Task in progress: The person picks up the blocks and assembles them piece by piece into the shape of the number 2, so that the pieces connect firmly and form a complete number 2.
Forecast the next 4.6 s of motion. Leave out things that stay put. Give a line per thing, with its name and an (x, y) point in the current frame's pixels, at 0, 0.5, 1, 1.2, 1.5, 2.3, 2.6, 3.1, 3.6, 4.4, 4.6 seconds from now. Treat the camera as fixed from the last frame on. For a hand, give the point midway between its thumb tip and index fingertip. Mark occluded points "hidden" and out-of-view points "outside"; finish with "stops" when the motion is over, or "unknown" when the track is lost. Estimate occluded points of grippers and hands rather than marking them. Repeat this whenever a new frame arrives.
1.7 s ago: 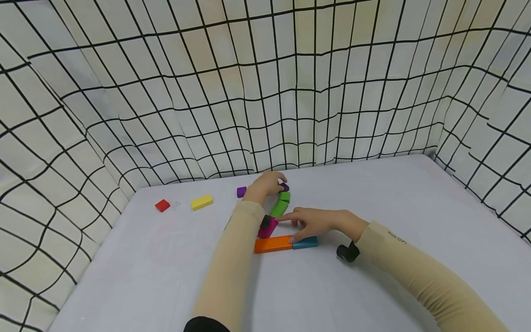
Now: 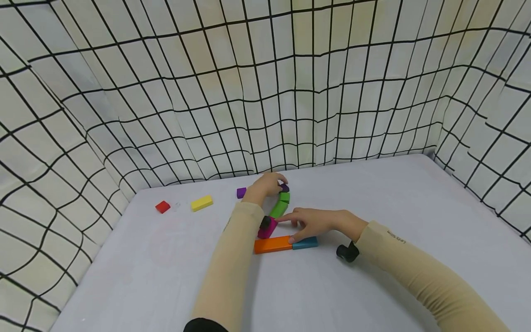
bright purple block: (241, 193) (241, 193) (241, 193) (241, 193) (241, 193) (241, 193) (241, 193) (241, 192) (242, 192) (252, 188) (255, 187)
left hand: (274, 185) (265, 174) (253, 176) (244, 178) (235, 181) (229, 189) (231, 191) (231, 193) (232, 193) (241, 189) (244, 188)

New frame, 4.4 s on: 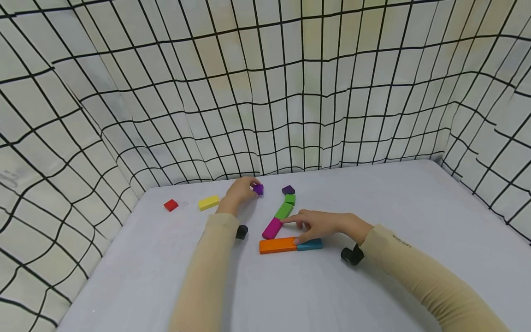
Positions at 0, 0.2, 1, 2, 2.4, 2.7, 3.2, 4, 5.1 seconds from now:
bright purple block: (258, 189) (261, 188) (270, 185) (275, 186) (275, 186) (276, 187) stops
left hand: (247, 190) (250, 189) (260, 186) (265, 186) stops

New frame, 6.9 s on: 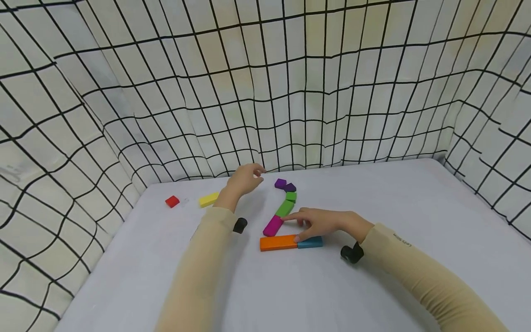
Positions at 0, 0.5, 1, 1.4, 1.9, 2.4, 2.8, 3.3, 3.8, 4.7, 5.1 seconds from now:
yellow rectangular block: (208, 199) (208, 199) (208, 199) (208, 199) (208, 199) (208, 199) (209, 199) (210, 199) (219, 194) (242, 190) (248, 188)
left hand: (254, 175) (238, 179) (227, 184) (214, 188) (200, 191) (196, 197) (197, 200) (199, 200) (207, 194) (228, 191) (236, 188)
right hand: (279, 230) (279, 229) (280, 212) (283, 202) (282, 195) stops

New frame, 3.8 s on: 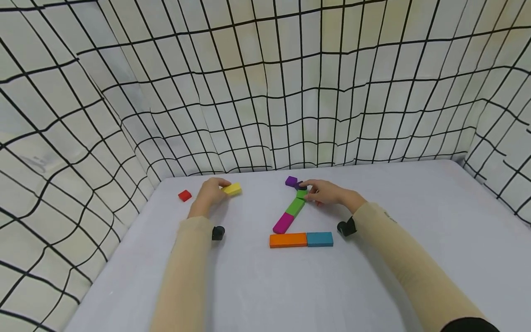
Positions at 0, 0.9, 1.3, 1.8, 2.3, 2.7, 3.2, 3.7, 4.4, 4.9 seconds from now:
yellow rectangular block: (231, 190) (253, 187) (260, 185) (264, 183) (269, 182) (271, 181) (274, 182) stops
left hand: (218, 190) (239, 187) (247, 185) (252, 183) (255, 182) (257, 181) (260, 182) stops

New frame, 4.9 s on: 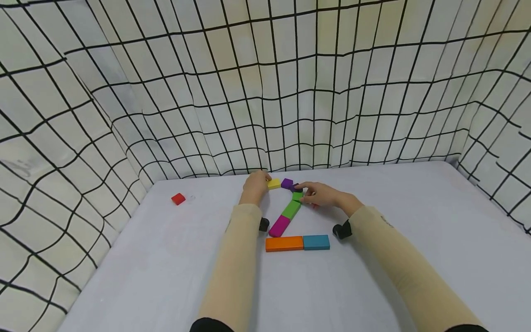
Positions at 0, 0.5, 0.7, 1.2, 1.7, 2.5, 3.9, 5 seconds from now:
left hand: (257, 183) (257, 183) (258, 183) (258, 182) (257, 182) (256, 182) (208, 178) (169, 196)

